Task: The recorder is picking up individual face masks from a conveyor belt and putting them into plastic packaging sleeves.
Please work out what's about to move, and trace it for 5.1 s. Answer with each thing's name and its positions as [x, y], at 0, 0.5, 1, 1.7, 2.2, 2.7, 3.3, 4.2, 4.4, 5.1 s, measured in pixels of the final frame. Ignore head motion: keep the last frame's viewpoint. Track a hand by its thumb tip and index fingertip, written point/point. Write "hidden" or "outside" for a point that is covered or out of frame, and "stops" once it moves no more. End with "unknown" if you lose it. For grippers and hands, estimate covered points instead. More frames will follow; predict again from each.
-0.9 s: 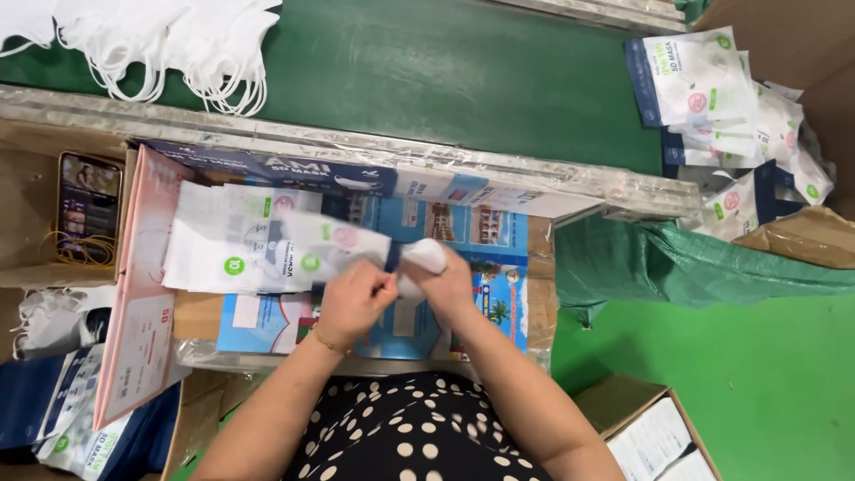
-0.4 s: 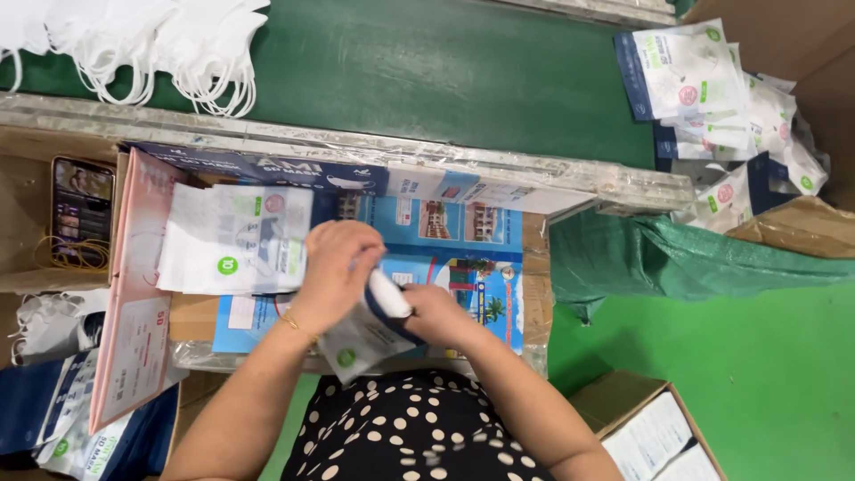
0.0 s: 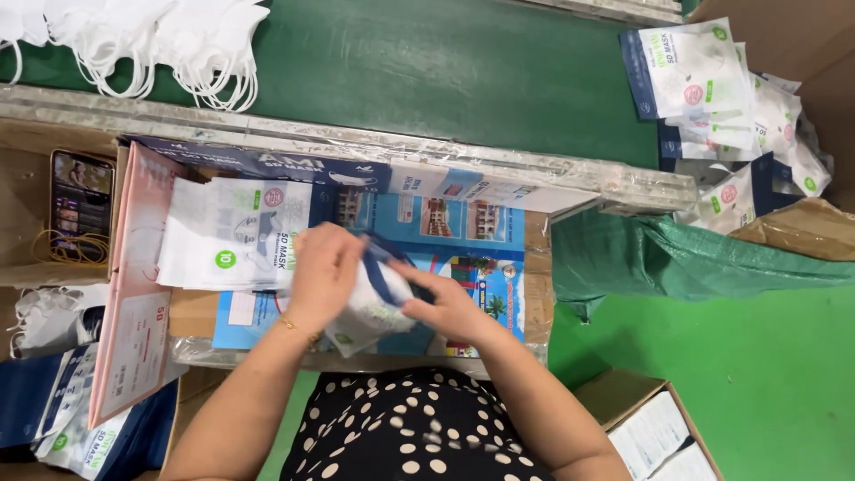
white and navy mask sleeve: [367, 301] [385, 311] [591, 124] [671, 71] stops
white and navy mask sleeve: [274, 234] [274, 234] [274, 234] [274, 234] [274, 234] [274, 234] [259, 241] [350, 250] [394, 294] [396, 319]
bunch of white face masks: [210, 40] [210, 40] [207, 18] [417, 260] [416, 274] [413, 280] [493, 263] [420, 271] [423, 273] hidden
left hand: [366, 251]/[360, 257] [395, 287]/[384, 280] [267, 104]/[231, 22] [395, 278]/[387, 220] [400, 295]/[407, 239] [396, 294]/[418, 244] [315, 245]/[310, 227] [395, 280]/[384, 281] [391, 266]/[385, 246] [398, 290]/[392, 279]
right hand: [399, 317]/[395, 276] [406, 289]/[407, 275] [529, 231]/[513, 219] [432, 272]/[456, 225] [419, 290]/[427, 256] [404, 307]/[419, 259] [478, 250]/[474, 260] [414, 282]/[414, 261] [415, 297]/[410, 285] [413, 300]/[413, 286]

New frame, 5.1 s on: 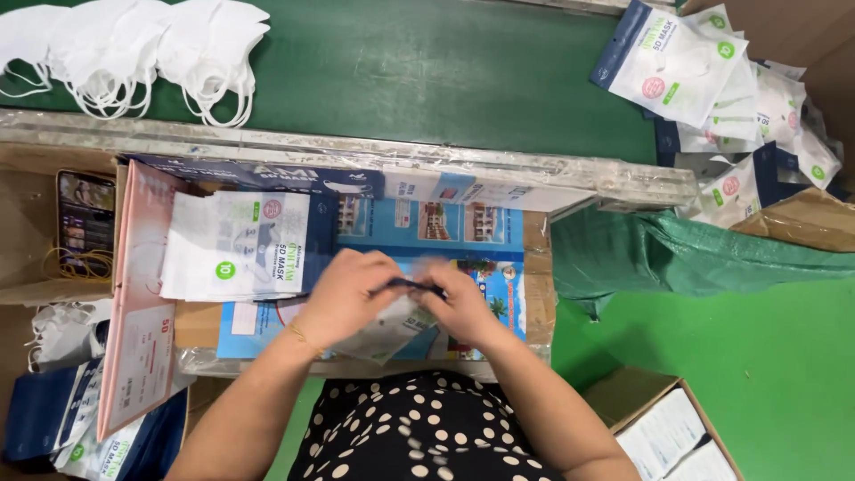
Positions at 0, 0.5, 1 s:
white and navy mask sleeve: [394, 318] [578, 139] [672, 79]
bunch of white face masks: [211, 51] [215, 48] [411, 209]
left hand: [400, 291]/[394, 281] [299, 128]/[268, 61] [374, 227]/[380, 208]
right hand: [416, 301]/[416, 287] [542, 236]/[526, 225] [465, 266]/[497, 206]

